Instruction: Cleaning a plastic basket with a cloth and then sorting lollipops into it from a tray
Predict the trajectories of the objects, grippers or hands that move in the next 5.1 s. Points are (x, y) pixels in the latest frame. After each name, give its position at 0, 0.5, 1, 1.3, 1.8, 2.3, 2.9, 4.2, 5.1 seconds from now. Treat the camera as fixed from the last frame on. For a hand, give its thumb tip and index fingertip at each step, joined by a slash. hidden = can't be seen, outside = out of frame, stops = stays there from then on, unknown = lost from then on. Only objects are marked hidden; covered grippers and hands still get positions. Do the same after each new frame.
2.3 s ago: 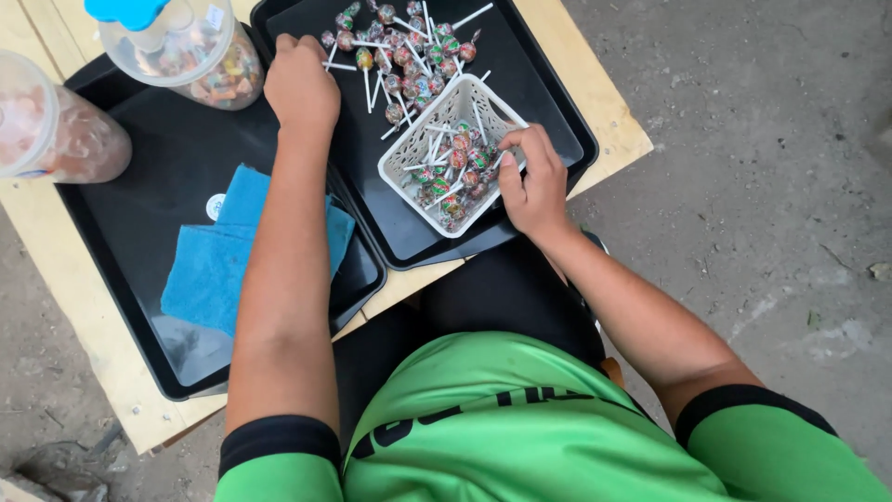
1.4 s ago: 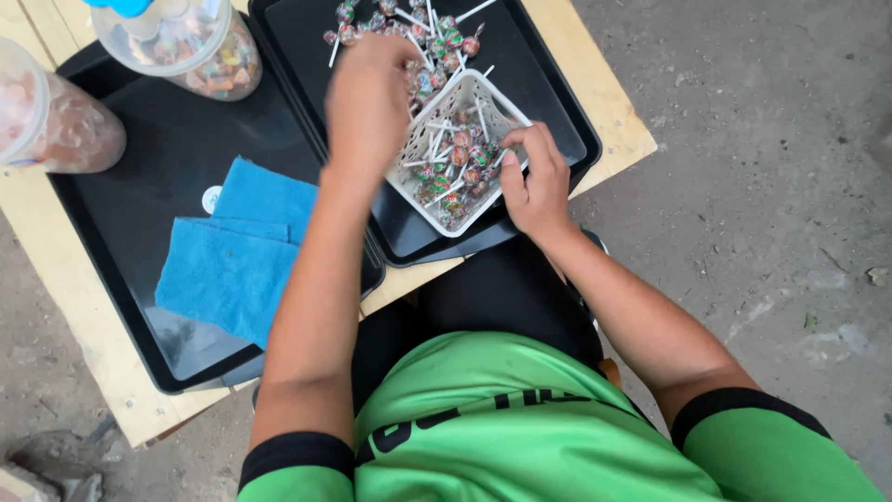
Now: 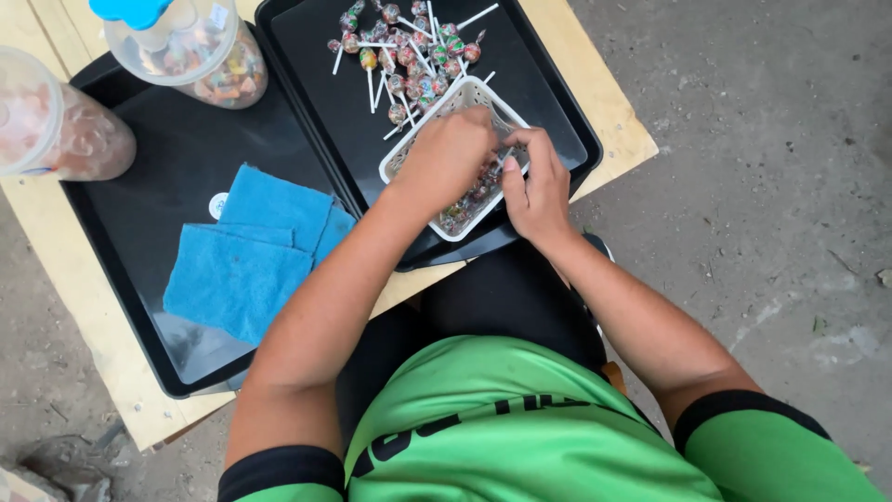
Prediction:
yellow lollipop: (368, 59) (391, 99) (415, 141) hidden hidden hidden hidden (414, 195) (414, 195)
left hand: (486, 148)/(477, 148) (363, 56)/(364, 58) (434, 141)/(413, 139) (399, 163)/(396, 172) (426, 193)/(431, 198) (471, 207)/(485, 155) (449, 185)/(467, 146) (425, 99)/(429, 102) (466, 141)/(461, 148)

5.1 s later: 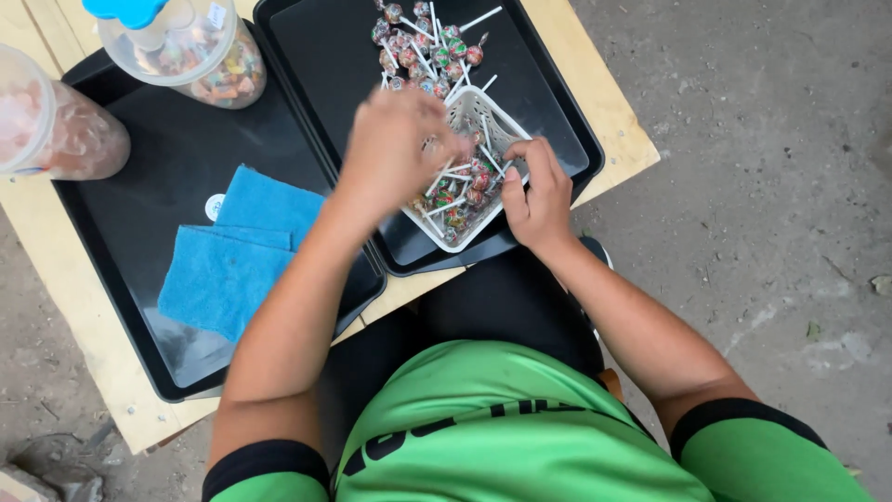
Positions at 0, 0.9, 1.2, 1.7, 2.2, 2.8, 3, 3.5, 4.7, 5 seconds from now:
brownish lollipop: (397, 115) (397, 115) (397, 115) (397, 115) (397, 115) (383, 131) (377, 129) (347, 122) (347, 122) (344, 98)
left hand: (468, 145)/(463, 152) (468, 180)/(481, 175) (396, 75)/(418, 65) (370, 49)/(367, 19) (471, 158)/(473, 138) (383, 73)/(389, 59) (402, 55)/(388, 16) (455, 184)/(474, 197) (463, 202)/(463, 196) (344, 123)/(356, 116)

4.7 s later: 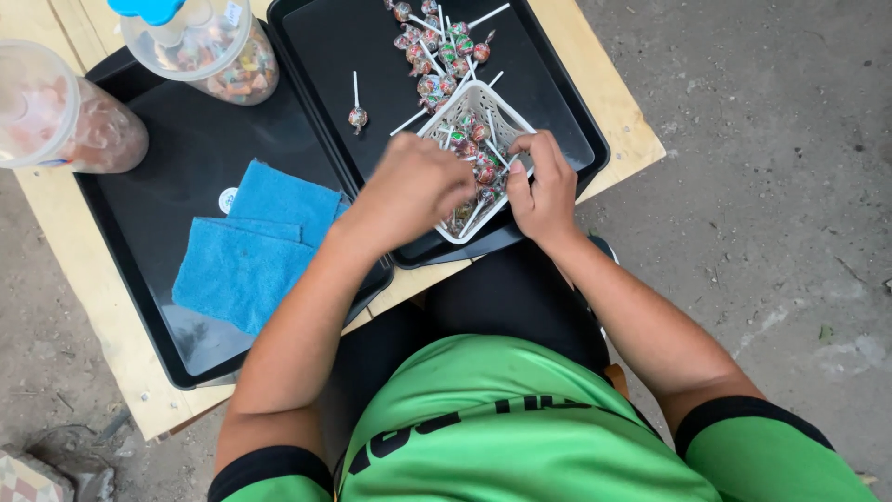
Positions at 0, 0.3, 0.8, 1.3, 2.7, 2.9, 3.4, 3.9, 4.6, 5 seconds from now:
brownish lollipop: (358, 117) (354, 95) hidden hidden hidden hidden hidden hidden hidden hidden
left hand: (469, 195)/(469, 190) (354, 120)/(366, 114) (463, 185)/(457, 189) (428, 83)/(432, 74) (412, 84)/(404, 65) (485, 164)/(502, 140) (411, 112)/(435, 103) (478, 181)/(473, 160) (418, 102)/(429, 93) (411, 99)/(421, 91)

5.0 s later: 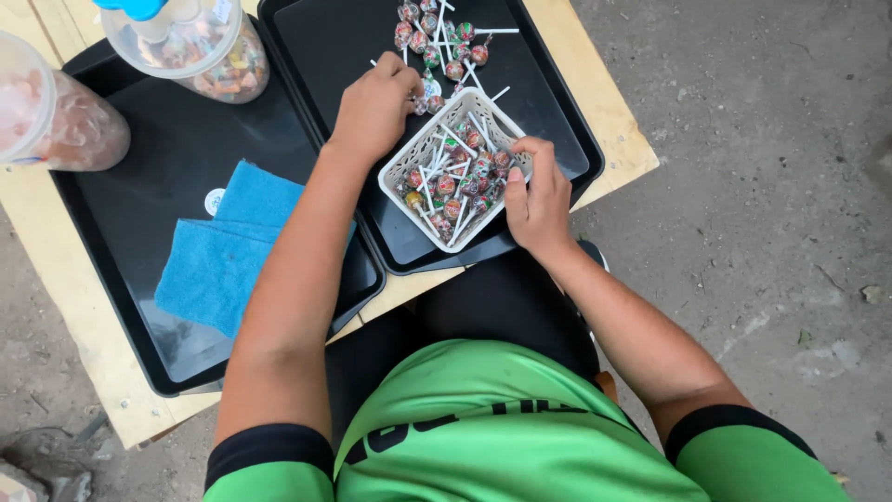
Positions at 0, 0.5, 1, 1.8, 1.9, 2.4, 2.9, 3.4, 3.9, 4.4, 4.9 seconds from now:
white plastic basket: (453, 169) (454, 169) (453, 168) (381, 157) stops
left hand: (404, 100)/(415, 93) (425, 143)/(453, 141) (414, 165)/(430, 162) (312, 137)/(310, 99) (306, 125)/(319, 103) (328, 130)/(327, 104) (326, 128)/(324, 102) (313, 134)/(335, 107) (325, 144)/(340, 113) (316, 143)/(331, 145) (323, 147)/(337, 153)
right hand: (516, 170)/(514, 151) (515, 169)/(513, 151) (513, 167)/(512, 146) (430, 102)/(420, 97) (428, 95)/(420, 83) (383, 102)/(363, 91) (488, 120)/(471, 104) (373, 167)/(361, 163) (368, 204)/(360, 184) (388, 201)/(391, 163) (398, 181)/(378, 183)

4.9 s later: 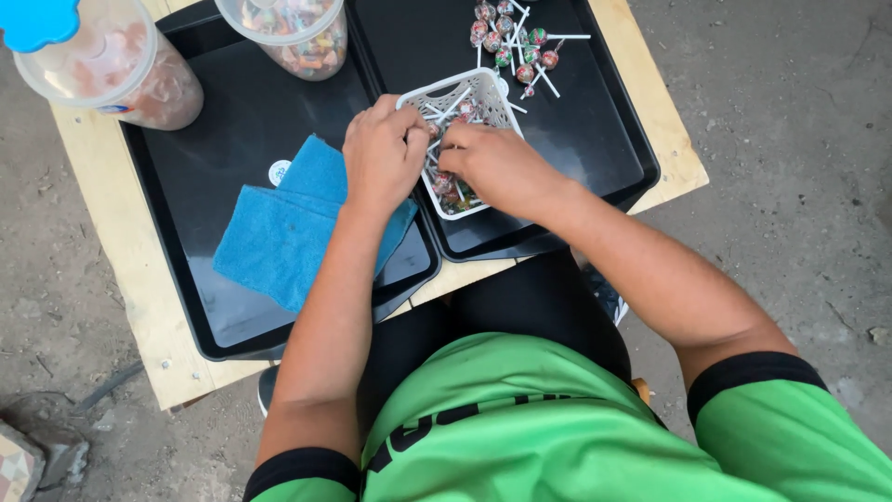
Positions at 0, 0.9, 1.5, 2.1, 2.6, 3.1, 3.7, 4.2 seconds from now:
orange lollipop: (525, 74) (525, 74) (525, 74) (525, 74) (525, 74) (523, 79) (521, 86) (471, 104)
green lollipop: (531, 54) (531, 54) (531, 54) (531, 54) (472, 99) hidden hidden hidden
left hand: (411, 129)/(420, 136) (409, 129)/(434, 106) (443, 161)/(443, 161) (418, 129)/(440, 117) (422, 133)/(428, 67) (429, 136)/(445, 110) (428, 147)/(442, 112) (429, 144)/(443, 127)
right hand: (472, 170)/(453, 170) (472, 176)/(467, 194) (477, 163)/(484, 174) (563, 54)/(558, 47) (504, 103)/(513, 90) (526, 105)/(512, 80) (516, 96)/(513, 83) (526, 79)/(479, 102)

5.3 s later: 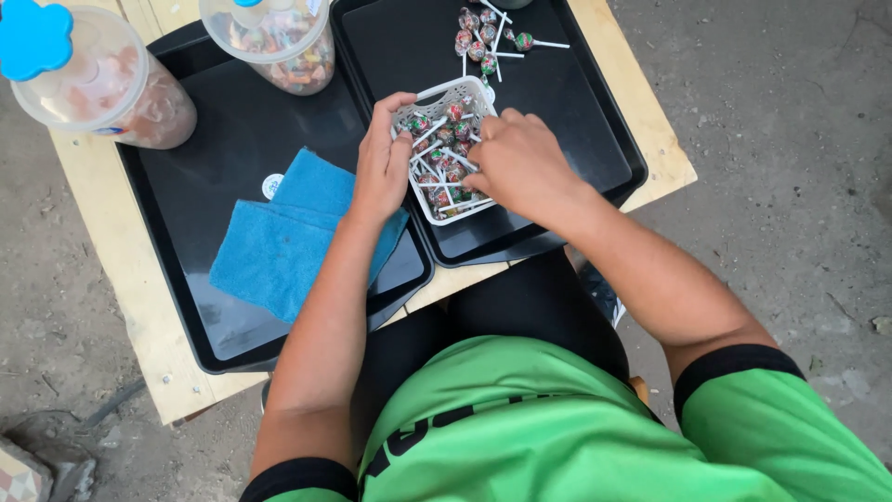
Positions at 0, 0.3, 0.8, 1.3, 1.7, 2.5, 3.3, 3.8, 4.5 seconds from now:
green lollipop: (524, 42) (524, 42) (524, 42) (524, 42) (524, 42) (524, 42) (456, 170) hidden hidden
green lollipop: (488, 64) (490, 64) (521, 84) (491, 138) (460, 193) hidden hidden hidden hidden
red lollipop: (464, 40) (464, 40) (464, 40) (464, 40) (464, 40) (464, 40) (464, 40) (462, 42) (480, 100)
right hand: (465, 183)/(480, 165) (495, 70)/(482, 48) (516, 90)/(516, 77) (441, 194)/(444, 194) (489, 85)/(486, 59) (426, 169)/(427, 143) (459, 181)/(444, 156) (472, 53)/(466, 58) (475, 104)/(474, 88)

